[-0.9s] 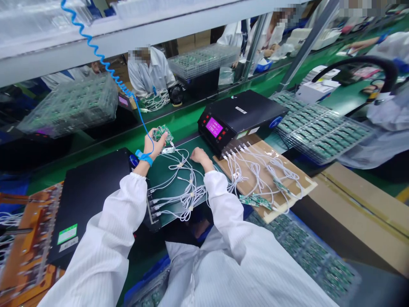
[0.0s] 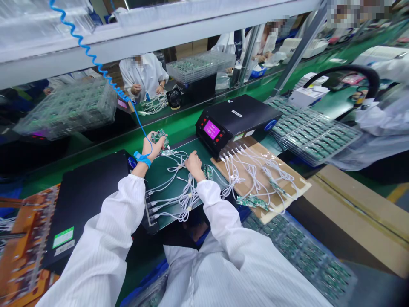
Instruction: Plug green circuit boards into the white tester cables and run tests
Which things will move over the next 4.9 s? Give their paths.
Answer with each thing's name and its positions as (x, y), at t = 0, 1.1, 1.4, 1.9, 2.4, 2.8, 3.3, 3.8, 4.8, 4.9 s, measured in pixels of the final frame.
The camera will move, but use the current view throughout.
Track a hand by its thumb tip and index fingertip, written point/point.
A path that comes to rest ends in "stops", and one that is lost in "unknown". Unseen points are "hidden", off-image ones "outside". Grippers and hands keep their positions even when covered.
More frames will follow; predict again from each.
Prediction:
green circuit board: (160, 137) (163, 138) (165, 136) (164, 135) (166, 139) (172, 145) (173, 148) (173, 148) (172, 148) (169, 148)
green circuit board: (157, 138) (160, 139) (161, 137) (160, 135) (162, 140) (169, 146) (170, 152) (170, 152) (169, 150) (166, 150)
white tester cable: (185, 164) (185, 144) (188, 142) (180, 146) (184, 146) (183, 148) (182, 150) (182, 150) (183, 152) (180, 153)
left hand: (166, 136)/(162, 139) (169, 137)/(167, 134) (168, 133)/(165, 134) (165, 129)/(162, 131) (172, 137)/(169, 131) (180, 146)/(182, 142) (180, 147)/(184, 145) (182, 149)/(184, 147) (182, 153)/(181, 150) (180, 155)/(180, 151)
right hand: (189, 161)/(193, 154) (183, 143)/(181, 141) (187, 142)/(185, 141) (178, 153)/(180, 146) (186, 149)/(182, 144) (184, 149)/(181, 144) (184, 149)/(183, 149) (184, 149)/(182, 150) (182, 152)/(180, 154) (181, 152)/(179, 153)

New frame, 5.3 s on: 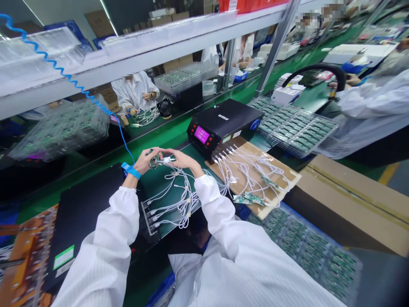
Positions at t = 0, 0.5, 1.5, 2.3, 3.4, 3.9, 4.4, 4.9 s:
green circuit board: (154, 159) (126, 150) (155, 173) (155, 173) (158, 173) (158, 175) (157, 176) (157, 178)
green circuit board: (153, 160) (126, 150) (154, 175) (153, 174) (157, 175) (155, 176) (154, 178) (152, 180)
white tester cable: hidden hidden hidden (187, 179) (186, 180) (184, 179) (177, 179) (176, 181)
left hand: (162, 150)/(166, 154) (134, 144)/(130, 144) (165, 170)/(162, 170) (164, 173)/(162, 172) (164, 168)/(166, 165) (173, 169)/(170, 172) (170, 176)/(170, 171) (151, 170)/(148, 170)
right hand: (166, 163)/(162, 156) (160, 168)/(158, 169) (192, 178)/(189, 178) (188, 178)/(187, 179) (189, 178)/(187, 178) (188, 182)/(185, 177) (177, 183)/(177, 176) (176, 181)/(172, 178)

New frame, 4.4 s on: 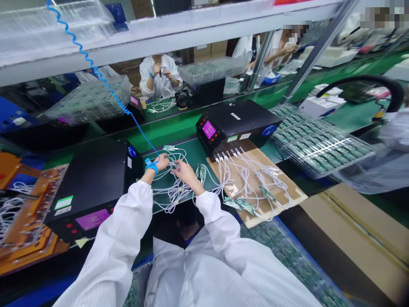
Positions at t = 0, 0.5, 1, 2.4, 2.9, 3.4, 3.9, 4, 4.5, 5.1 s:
green circuit board: (155, 158) (155, 160) (155, 161) (160, 165) (161, 168) (163, 169) (163, 168) (164, 169) (179, 160) (171, 162)
green circuit board: (152, 159) (150, 160) (150, 162) (157, 167) (159, 170) (161, 171) hidden hidden hidden hidden
left hand: (168, 162)/(170, 158) (150, 151)/(148, 150) (151, 153)/(146, 153) (165, 159)/(162, 156) (169, 162)/(165, 164) (170, 163)/(167, 164) (169, 163)/(169, 162) (171, 163)/(171, 163) (183, 171)/(171, 164) (178, 176)/(175, 169)
right hand: (173, 170)/(174, 164) (171, 166)/(168, 163) (170, 167)/(166, 165) (172, 166)/(170, 164) (169, 168)/(166, 167) (169, 167)/(166, 166) (170, 166)/(167, 165) (172, 165)/(168, 165) (175, 157)/(178, 156) (170, 158)/(170, 157)

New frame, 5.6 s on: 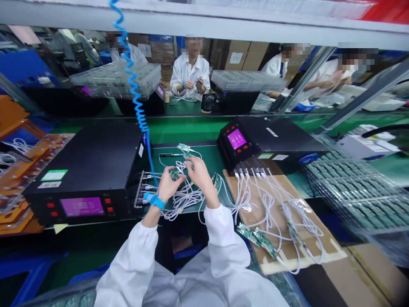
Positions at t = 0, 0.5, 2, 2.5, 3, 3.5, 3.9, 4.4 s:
green circuit board: (175, 175) (158, 175) (158, 173) (168, 177) (173, 178) (175, 179) stops
white tester cable: hidden (182, 176) (175, 184) (176, 182) (178, 183) (180, 183) stops
left hand: (185, 176)/(177, 168) (167, 165)/(167, 166) (150, 161)/(159, 171) (162, 168)/(173, 179) (171, 172)/(177, 182) (172, 171)/(178, 182) stops
right hand: (186, 163)/(184, 160) (184, 178)/(180, 178) (180, 186)/(175, 186) (176, 189)/(171, 180) (177, 188)/(173, 184) (179, 188)/(177, 185) stops

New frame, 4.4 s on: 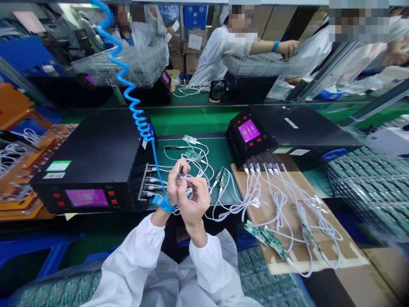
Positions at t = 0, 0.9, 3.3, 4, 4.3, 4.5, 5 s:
green circuit board: (181, 173) hidden (171, 165) stops
left hand: (179, 167)/(183, 176) (164, 178)/(168, 165) (159, 158)/(151, 145) (159, 157)/(150, 143) (159, 158)/(151, 143) (159, 157)/(153, 144) (161, 153)/(153, 141)
right hand: (186, 181)/(183, 179) (180, 169)/(180, 163) (217, 220)/(226, 218) (213, 216)/(221, 214) (214, 216)/(222, 214) (215, 215)/(222, 212) (203, 211)/(199, 216)

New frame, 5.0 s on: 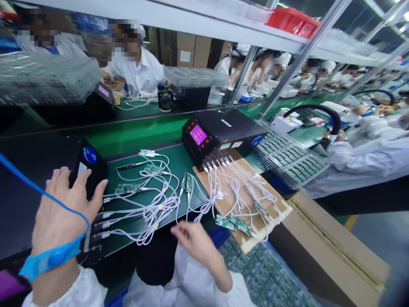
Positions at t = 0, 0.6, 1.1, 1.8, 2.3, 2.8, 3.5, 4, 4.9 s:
green circuit board: (185, 182) (185, 173) (185, 169) (166, 166) (202, 205) (224, 206) (216, 197) (217, 196) (202, 190)
green circuit board: (233, 224) (233, 224) (233, 224) (233, 224) (235, 219) (236, 214) (230, 202) (229, 203) (216, 198)
left hand: (106, 181)/(93, 168) (181, 180)/(180, 172) (183, 163)/(185, 162) (165, 159)/(167, 153) (219, 211)/(216, 202) (235, 208)/(236, 208) (229, 196)/(226, 189) (227, 193)/(224, 187) (208, 183)/(209, 179)
right hand: (175, 226)/(173, 233) (188, 169)/(187, 170) (194, 170)/(191, 172) (182, 179)/(180, 180) (222, 217)/(218, 217) (236, 208)/(231, 210) (235, 217)/(235, 216) (236, 214)/(231, 214) (234, 225)/(228, 204)

